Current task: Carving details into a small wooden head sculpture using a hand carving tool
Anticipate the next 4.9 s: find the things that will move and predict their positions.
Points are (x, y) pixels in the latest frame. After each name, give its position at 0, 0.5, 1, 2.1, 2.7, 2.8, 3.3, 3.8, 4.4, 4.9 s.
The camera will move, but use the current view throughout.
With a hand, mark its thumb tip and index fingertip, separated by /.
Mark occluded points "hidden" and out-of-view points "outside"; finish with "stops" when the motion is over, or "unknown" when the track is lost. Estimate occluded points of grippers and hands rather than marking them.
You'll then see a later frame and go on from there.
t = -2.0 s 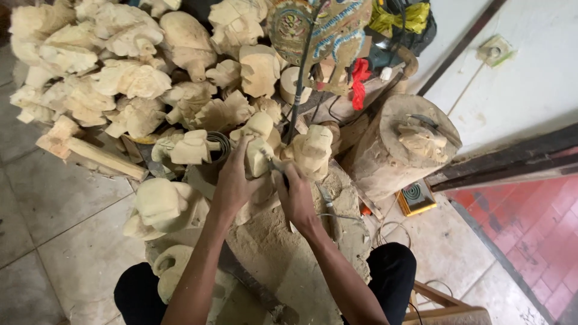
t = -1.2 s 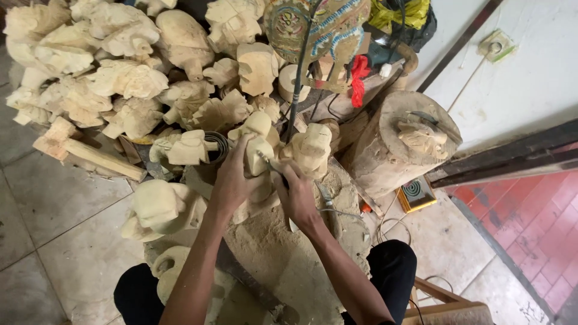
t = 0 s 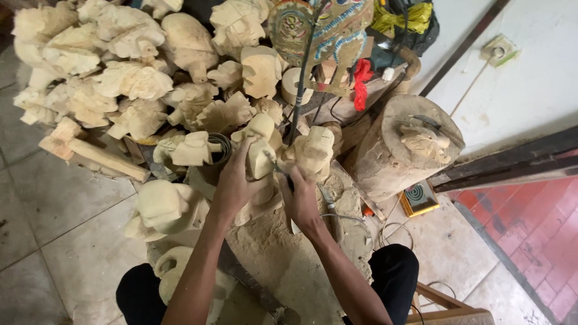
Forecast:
left hand: (272, 173)/(253, 134) (267, 173)/(252, 132) (271, 175)/(256, 131) (273, 186)/(250, 133) (274, 183)/(250, 134) stops
right hand: (274, 176)/(279, 178) (268, 180)/(274, 181) (275, 179)/(275, 177) (275, 178)/(272, 169) (280, 172)/(281, 164) (277, 177)/(276, 168) (274, 179)/(274, 174) (279, 176)/(285, 177) (275, 180)/(281, 182) (286, 178)/(287, 176)

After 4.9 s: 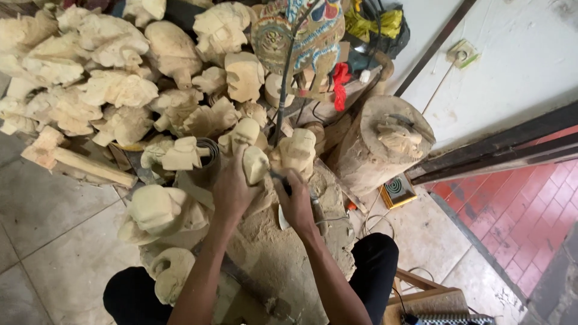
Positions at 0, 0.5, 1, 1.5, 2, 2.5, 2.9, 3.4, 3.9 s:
left hand: (263, 182)/(246, 144) (264, 180)/(245, 141) (266, 182)/(250, 141) (265, 179)/(251, 137) (265, 195)/(257, 147) (268, 191)/(257, 148) stops

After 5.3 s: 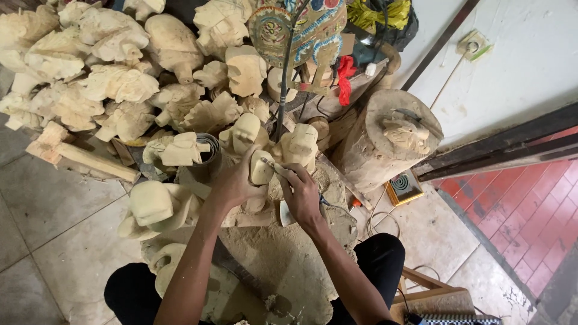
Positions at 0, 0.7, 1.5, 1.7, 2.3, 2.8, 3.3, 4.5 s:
dark handheld rotary carving tool: (286, 180) (284, 187) (300, 187) (294, 188) (296, 187) (286, 198) (288, 202) (284, 208)
left hand: (269, 190)/(260, 144) (272, 187)/(258, 145) (269, 180)/(237, 151) (269, 180)/(240, 152) (248, 182)/(236, 168) (249, 203)/(243, 173) (249, 203)/(242, 180) (262, 206)/(244, 185)
right hand: (280, 176)/(277, 170) (272, 184)/(271, 176) (289, 182)/(289, 179) (282, 187)/(283, 182) (285, 188)/(286, 178) (268, 202)/(269, 192) (273, 205)/(274, 200) (274, 206)/(274, 207)

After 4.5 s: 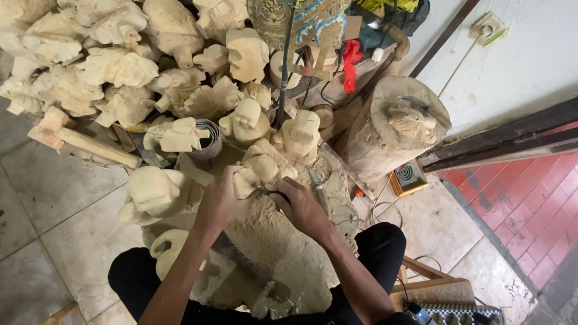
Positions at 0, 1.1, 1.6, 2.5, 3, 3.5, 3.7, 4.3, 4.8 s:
dark handheld rotary carving tool: (281, 195) (278, 192) (279, 194) (281, 194) (282, 188) (276, 186) (276, 185) (274, 177) (276, 177)
left hand: (259, 194)/(241, 172) (262, 187)/(251, 161) (261, 189)/(251, 162) (256, 189)/(250, 161) (256, 188)/(250, 160) (260, 189)/(248, 148) (259, 188)/(248, 147) (259, 188)/(242, 140) (261, 188)/(235, 135)
right hand: (270, 193)/(271, 195) (267, 192)/(269, 193) (267, 191)/(267, 193) (270, 192)/(271, 195) (270, 189)/(272, 188) (266, 185)/(269, 186) (268, 182)/(270, 184) (263, 179)/(263, 175) (263, 173)/(262, 173)

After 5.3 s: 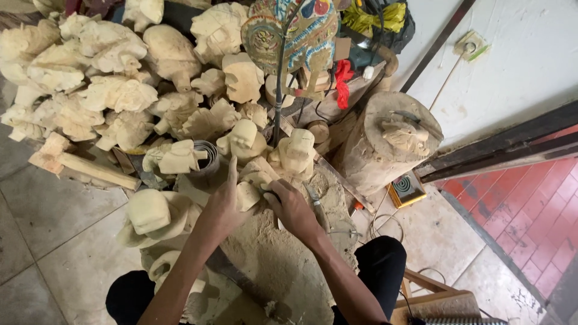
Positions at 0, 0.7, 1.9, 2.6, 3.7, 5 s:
small pale wooden bust sculpture: (253, 185) (256, 184) (259, 185) (256, 185) (247, 195) (247, 188)
dark handheld rotary carving tool: (274, 195) (279, 199) (286, 209) (283, 213) (289, 192) (282, 191)
left hand: (257, 207)/(237, 156) (257, 209)/(242, 159) (257, 208)/(248, 163) (255, 209)/(244, 162) (237, 185)/(238, 169) (247, 173)/(242, 165)
right hand: (264, 196)/(266, 194) (268, 197)/(269, 198) (273, 209)/(274, 205) (271, 210)/(272, 209) (279, 192)/(278, 182) (271, 192)/(272, 187)

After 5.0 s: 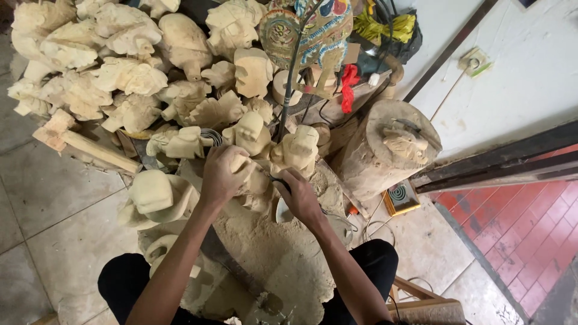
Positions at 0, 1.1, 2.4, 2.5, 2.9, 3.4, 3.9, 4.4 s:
dark handheld rotary carving tool: (284, 184) (279, 189) (279, 189) (276, 193) (280, 189) (278, 191) (280, 184) (280, 185)
left hand: (251, 164)/(247, 156) (239, 148)/(245, 151) (242, 145)/(247, 149) (242, 146)/(247, 148) (242, 145)/(251, 148) (246, 147)/(251, 151) stops
right hand: (273, 184)/(274, 180) (268, 187)/(265, 181) (268, 185)/(266, 181) (262, 194)/(260, 188) (267, 187)/(265, 182) (266, 189)/(266, 185) (269, 183)/(266, 175) (271, 185)/(270, 178)

